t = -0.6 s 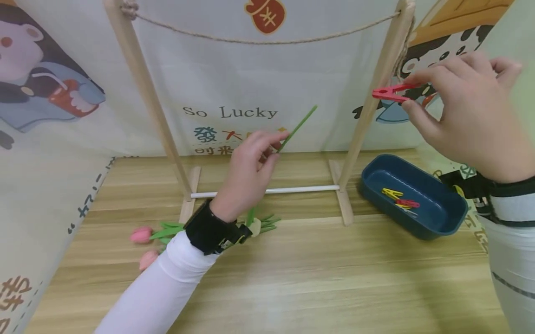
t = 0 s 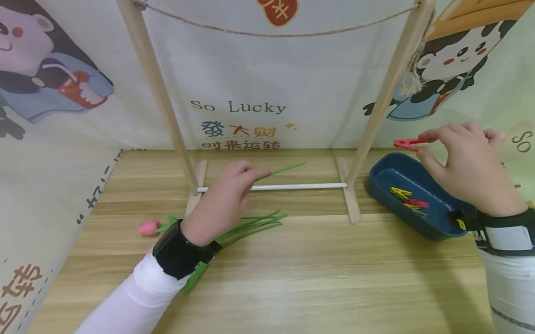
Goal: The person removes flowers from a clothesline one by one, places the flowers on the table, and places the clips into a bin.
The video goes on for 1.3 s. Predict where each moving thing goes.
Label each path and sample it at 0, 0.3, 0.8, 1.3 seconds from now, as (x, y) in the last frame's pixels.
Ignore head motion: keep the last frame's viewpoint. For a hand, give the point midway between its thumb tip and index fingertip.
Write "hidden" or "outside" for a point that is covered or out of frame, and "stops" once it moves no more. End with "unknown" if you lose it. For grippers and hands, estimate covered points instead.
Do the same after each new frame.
white tulip with green stem: (261, 175) (250, 188) (208, 219) (188, 231)
red clothespin: (410, 144) (413, 166) (415, 187) (416, 201)
left hand: (256, 177) (242, 189) (228, 207) (227, 214)
right hand: (402, 148) (405, 169) (403, 188) (402, 201)

